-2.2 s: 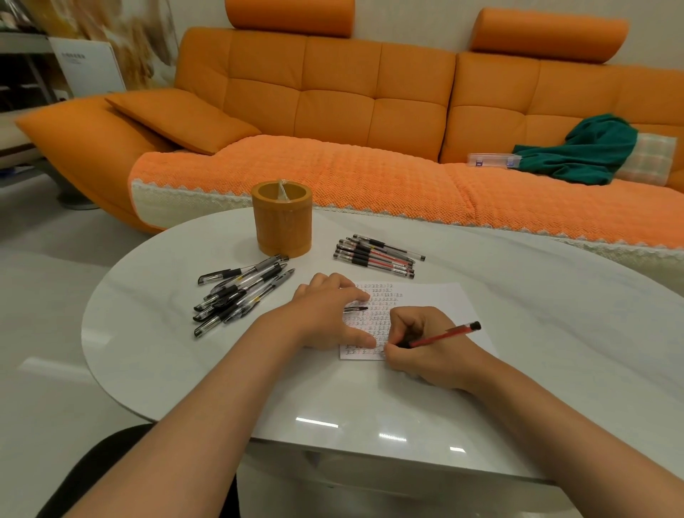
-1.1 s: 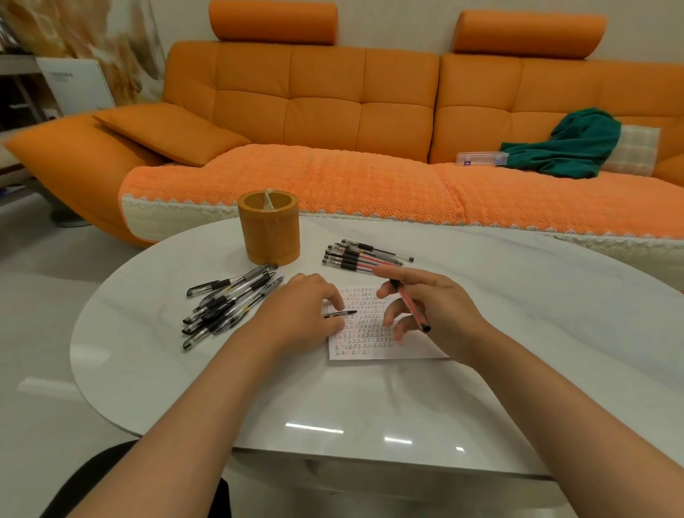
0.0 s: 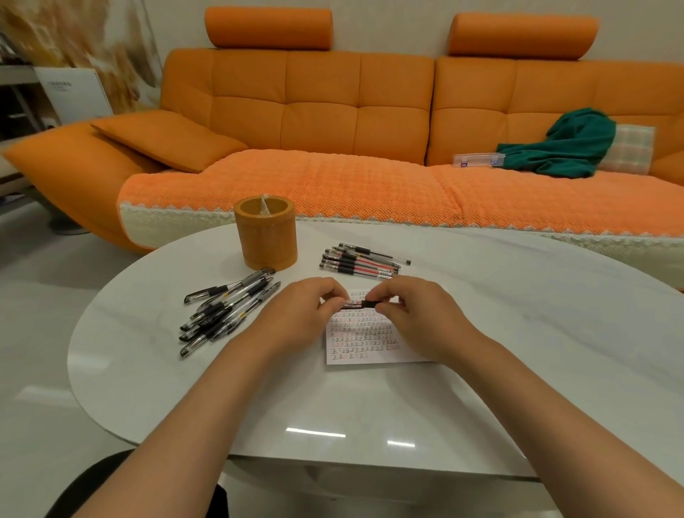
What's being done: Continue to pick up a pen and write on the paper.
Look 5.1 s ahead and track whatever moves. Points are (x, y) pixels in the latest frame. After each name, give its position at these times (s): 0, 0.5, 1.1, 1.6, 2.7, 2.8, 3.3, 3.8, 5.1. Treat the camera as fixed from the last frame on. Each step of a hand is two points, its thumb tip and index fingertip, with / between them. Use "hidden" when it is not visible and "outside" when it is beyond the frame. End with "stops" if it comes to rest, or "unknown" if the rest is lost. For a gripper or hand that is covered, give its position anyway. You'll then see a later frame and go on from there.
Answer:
red gel pen with black grip: (376, 304) (385, 325) (381, 324) (376, 313) (341, 279) stops
clear pen cap with clip: (352, 305) (375, 329) (369, 325) (354, 309) hidden hidden hidden (311, 275) (311, 275)
gray retractable pen: (252, 305) (252, 305) (252, 305) (252, 305) (255, 300) (256, 301) (276, 289) (367, 324) (427, 292)
left hand: (344, 296)/(351, 299) (353, 311)/(358, 308) (348, 327)/(353, 302) (346, 329)/(350, 304) (251, 306)/(256, 292) (252, 307)/(257, 292) (270, 287)/(274, 281) (339, 299)/(343, 295) (364, 332)/(363, 305)
right hand: (377, 300)/(364, 298) (347, 323)/(402, 335) (347, 320)/(393, 338) (359, 310)/(364, 307) (272, 294)/(255, 289) (267, 299)/(254, 293) (301, 282)/(295, 280) (349, 331)/(389, 332) (412, 256)/(379, 289)

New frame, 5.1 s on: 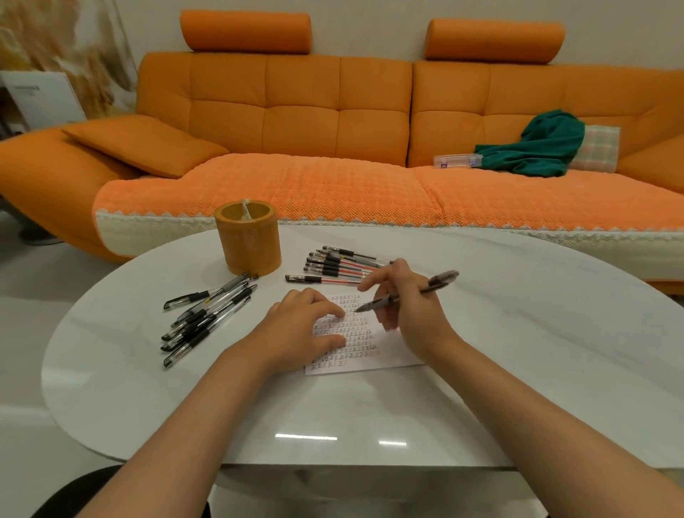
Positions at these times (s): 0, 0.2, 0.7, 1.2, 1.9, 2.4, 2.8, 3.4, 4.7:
gray retractable pen: (408, 292) (401, 306) (398, 330) (398, 335) (400, 339) (400, 338) (399, 339) (406, 319) (325, 292)
left hand: (349, 334)/(347, 307) (348, 334)/(347, 307) (347, 343)/(344, 309) (348, 347)/(343, 309) (348, 348)/(344, 309) (348, 349)/(343, 310) (347, 348)/(343, 309) (348, 348)/(344, 310) (237, 309)/(251, 299)
right hand: (393, 257)/(362, 291) (357, 310)/(354, 320) (358, 354)/(368, 353) (352, 355)/(367, 355) (355, 359)/(370, 358) (354, 356)/(368, 356) (352, 359)/(368, 359) (357, 328)/(359, 328) (337, 296)/(318, 287)

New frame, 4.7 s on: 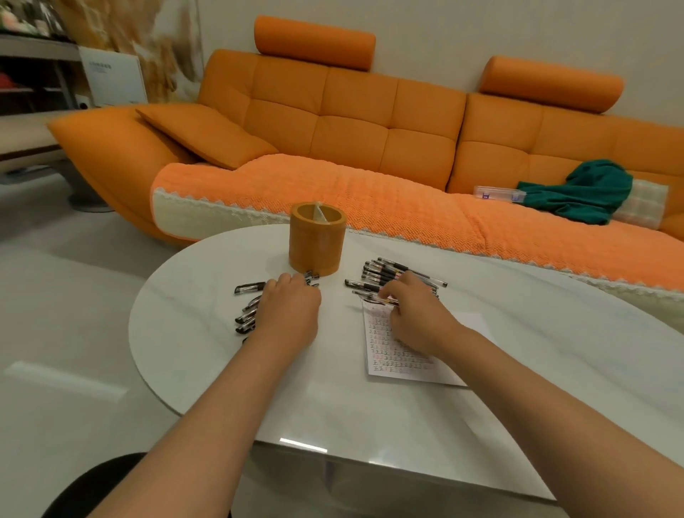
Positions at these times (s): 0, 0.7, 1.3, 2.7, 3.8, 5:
gray retractable pen: (387, 301) (377, 286) hidden (384, 291) stops
frosted gel pen with black grip: hidden hidden (382, 309) (439, 334) hidden (474, 353)
clear pen cap with clip: hidden hidden hidden (417, 330) (394, 336) (392, 335)
left hand: (304, 303)/(315, 296) (315, 314)/(338, 297) (373, 309)/(388, 299) (423, 334)/(424, 325) (398, 336)/(400, 318) (412, 357)/(407, 322)
right hand: (399, 308)/(380, 295) (388, 286)/(370, 274) (395, 304)/(386, 307) (430, 328)/(423, 333) (451, 318)/(423, 310) (426, 366)/(437, 367)

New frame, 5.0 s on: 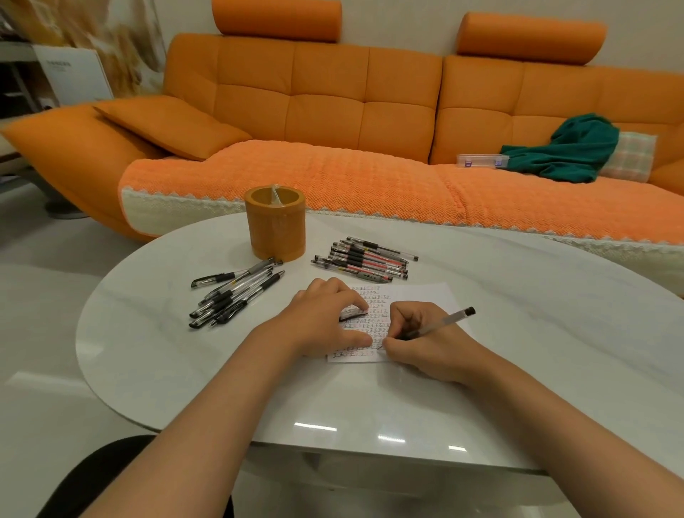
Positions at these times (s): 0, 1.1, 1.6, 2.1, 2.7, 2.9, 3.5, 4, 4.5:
frosted gel pen with black grip: (433, 326) (433, 334) (432, 334) (441, 317) (422, 311) (410, 299) (401, 309) (405, 320) (388, 300)
clear pen cap with clip: (354, 315) (354, 315) (354, 314) (352, 316) (351, 313) (355, 305) (374, 308) (389, 322) (361, 293)
left hand: (374, 336)/(371, 301) (374, 337)/(370, 301) (374, 337)/(369, 300) (374, 336)/(371, 301) (351, 310)/(352, 302) (352, 303)/(354, 297) (380, 306)/(375, 299) (362, 320)/(362, 295) (325, 290)/(330, 272)
right hand: (386, 343)/(395, 344) (385, 349)/(399, 348) (382, 351)/(394, 350) (388, 324)/(396, 324) (419, 287)/(397, 267) (399, 295)/(391, 276) (383, 313)/(382, 318) (371, 317)/(418, 332) (387, 302)/(372, 292)

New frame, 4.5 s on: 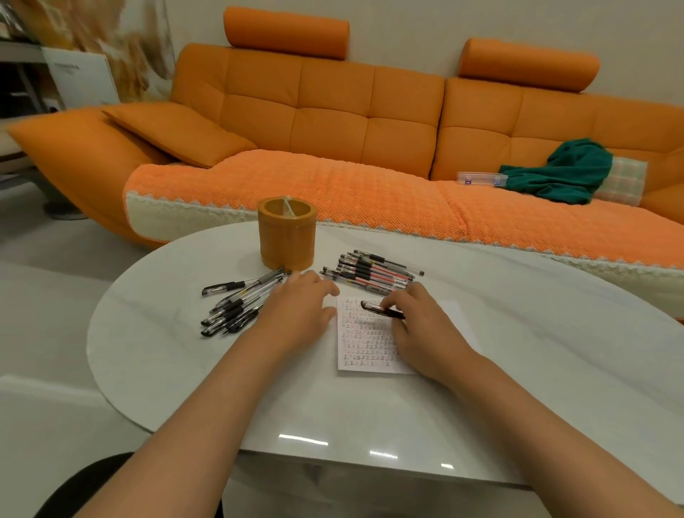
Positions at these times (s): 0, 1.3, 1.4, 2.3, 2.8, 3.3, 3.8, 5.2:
frosted gel pen with black grip: (397, 314) hidden hidden (356, 285) stops
clear pen cap with clip: (371, 307) hidden hidden (325, 275) stops
black retractable pen: (246, 319) (312, 276) (333, 280) (412, 288) (423, 322) (478, 320) (426, 331) (454, 335)
left hand: (336, 302)/(340, 284) (305, 286)/(312, 275) (328, 289)/(334, 279) (383, 330)/(384, 317) (387, 334)/(386, 315) (384, 334)/(386, 314) (385, 335)/(386, 314) (390, 354)/(385, 311)
right hand: (396, 316)/(381, 305) (333, 273)/(330, 293) (339, 274)/(332, 294) (392, 326)/(391, 271) (403, 316)/(392, 308) (395, 328)/(416, 344) (417, 314)/(392, 297) (407, 356)/(412, 355)

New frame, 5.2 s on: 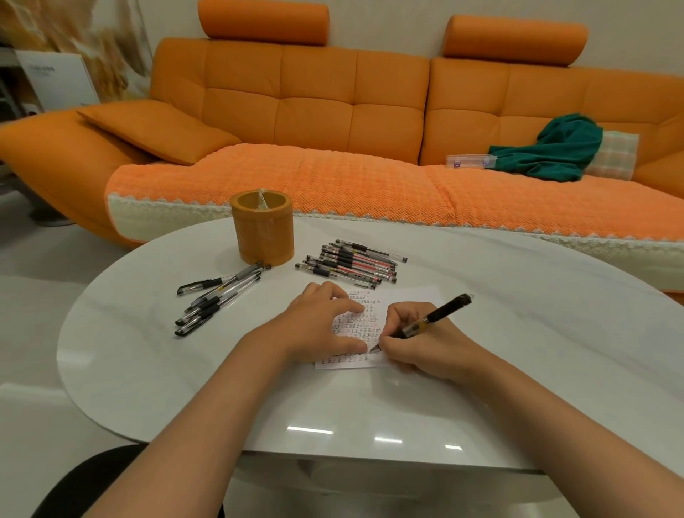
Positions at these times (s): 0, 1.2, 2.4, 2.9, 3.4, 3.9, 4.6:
black retractable pen: (425, 321) (425, 334) (427, 334) (430, 325) (406, 323) (352, 322) (336, 279)
left hand: (369, 344)/(365, 300) (369, 344)/(367, 302) (369, 344)/(367, 303) (369, 344)/(366, 302) (361, 333)/(361, 306) (260, 297)/(265, 280) (239, 309)/(264, 293)
right hand: (385, 344)/(388, 343) (377, 351)/(392, 351) (378, 354)/(392, 355) (385, 346)/(397, 348) (395, 312)/(367, 303) (328, 321)/(374, 333) (352, 287)/(331, 270)

